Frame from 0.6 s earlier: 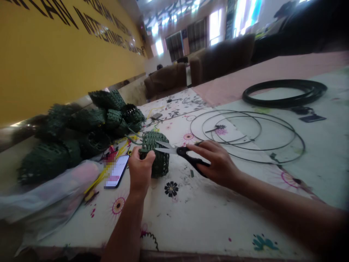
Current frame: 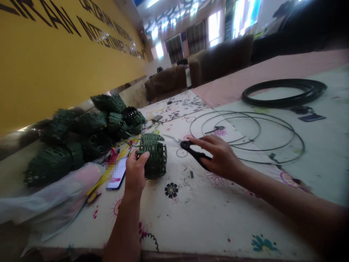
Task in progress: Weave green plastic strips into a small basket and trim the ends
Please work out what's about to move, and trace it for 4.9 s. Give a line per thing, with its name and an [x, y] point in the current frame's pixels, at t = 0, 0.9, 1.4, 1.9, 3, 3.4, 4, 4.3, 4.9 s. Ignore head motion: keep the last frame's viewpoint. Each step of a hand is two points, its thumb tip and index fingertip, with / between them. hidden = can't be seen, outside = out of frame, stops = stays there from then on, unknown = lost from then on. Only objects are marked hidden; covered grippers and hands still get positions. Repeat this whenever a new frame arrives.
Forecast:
black-handled scissors: [188, 148] [188, 150] [186, 150] [186, 151] [184, 153] [182, 156] [184, 155] [184, 153] [185, 151]
left hand: [150, 151]/[147, 150] [153, 153]/[152, 153] [155, 154]/[152, 154] [151, 153]/[150, 153] [152, 153]/[151, 155] [152, 152]/[150, 155] [144, 149]/[148, 154] [141, 149]/[146, 152] [145, 150]/[146, 159]
right hand: [200, 152]/[189, 138] [203, 152]/[188, 143] [201, 153]/[187, 143] [201, 153]/[187, 142] [198, 157]/[185, 145] [194, 163]/[183, 150] [196, 161]/[184, 147] [198, 159]/[185, 146] [200, 156]/[186, 144]

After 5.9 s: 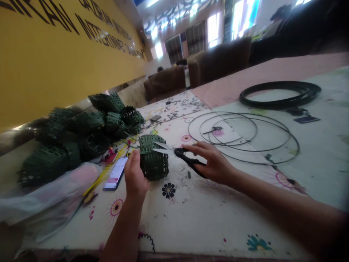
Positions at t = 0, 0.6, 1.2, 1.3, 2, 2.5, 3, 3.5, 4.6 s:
small green woven basket: [154, 157] [155, 157] [155, 157] [154, 158] [148, 151] [151, 155] [154, 156] stops
left hand: [137, 149]/[142, 149] [144, 150]/[144, 155] [149, 151]/[146, 152] [148, 151]/[146, 151] [150, 153]/[147, 156] [150, 152]/[145, 156] [146, 150]/[144, 152] stops
right hand: [195, 159]/[182, 146] [198, 154]/[185, 143] [198, 152]/[186, 141] [198, 151]/[186, 140] [199, 151]/[186, 141] [199, 153]/[185, 143] [198, 154]/[185, 143] [195, 157]/[183, 146] [195, 158]/[183, 147]

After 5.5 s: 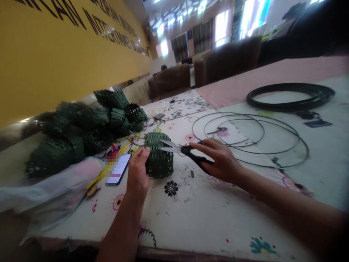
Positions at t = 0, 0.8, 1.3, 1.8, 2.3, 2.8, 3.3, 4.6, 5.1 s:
small green woven basket: [159, 155] [164, 153] [175, 157] [174, 156] [179, 149] [181, 148] [182, 138] [185, 155] [187, 159]
black-handled scissors: [188, 151] [198, 153] [203, 158] [202, 163] hidden hidden hidden hidden hidden
left hand: [151, 148]/[148, 157] [165, 156]/[161, 154] [179, 176]/[178, 161] [183, 175]/[179, 161] [178, 165]/[176, 162] [180, 163]/[180, 157] [171, 149]/[159, 138] [172, 157]/[168, 149] [169, 154]/[168, 151]
right hand: [201, 156]/[190, 144] [206, 163]/[198, 147] [205, 157]/[196, 145] [195, 164]/[189, 153] [195, 162]/[197, 163] [196, 161]/[199, 163] [197, 155]/[199, 158] [211, 141]/[200, 127] [203, 145]/[195, 135]

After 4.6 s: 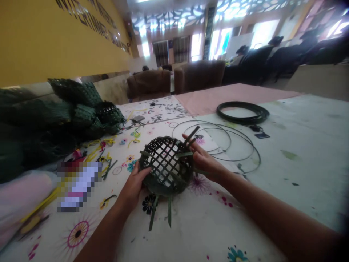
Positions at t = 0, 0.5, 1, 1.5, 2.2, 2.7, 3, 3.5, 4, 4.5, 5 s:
small green woven basket: [166, 165] [168, 170] [169, 171] [175, 163] [180, 155] stops
left hand: [152, 169]/[148, 158] [148, 165]/[148, 160] [147, 165]/[148, 155] [145, 160]/[141, 147] [160, 173]/[160, 170] [156, 168]/[154, 164] [157, 168]/[157, 161] [158, 168]/[157, 162] [157, 167]/[150, 167] [155, 169]/[155, 167] [160, 168]/[151, 168]
right hand: [193, 152]/[182, 136] [185, 156]/[176, 144] [184, 159]/[176, 145] [192, 159]/[189, 139] [193, 159]/[195, 136] [193, 156]/[196, 134] [192, 162]/[194, 138] [195, 157]/[195, 136] [192, 160]/[196, 137] [195, 156]/[198, 135] [193, 159]/[196, 136]

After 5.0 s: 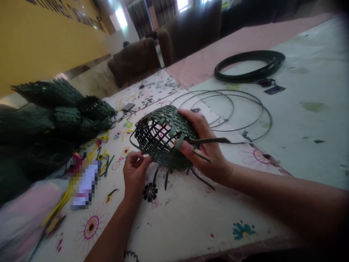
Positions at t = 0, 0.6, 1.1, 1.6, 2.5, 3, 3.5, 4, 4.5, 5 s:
left hand: [151, 157]/[143, 158] [156, 155]/[150, 151] [155, 155]/[151, 149] [153, 158]/[151, 152] [155, 158]/[154, 157] [156, 159]/[154, 158] [152, 156]/[143, 158] [154, 156]/[151, 157] [151, 154]/[150, 162] [150, 155]/[149, 164]
right hand: [176, 143]/[176, 113] [172, 152]/[171, 118] [172, 158]/[169, 122] [174, 150]/[173, 116] [174, 153]/[169, 121] [180, 140]/[174, 111] [173, 149]/[171, 116] [174, 149]/[171, 117] [175, 149]/[175, 115] [172, 162]/[169, 121]

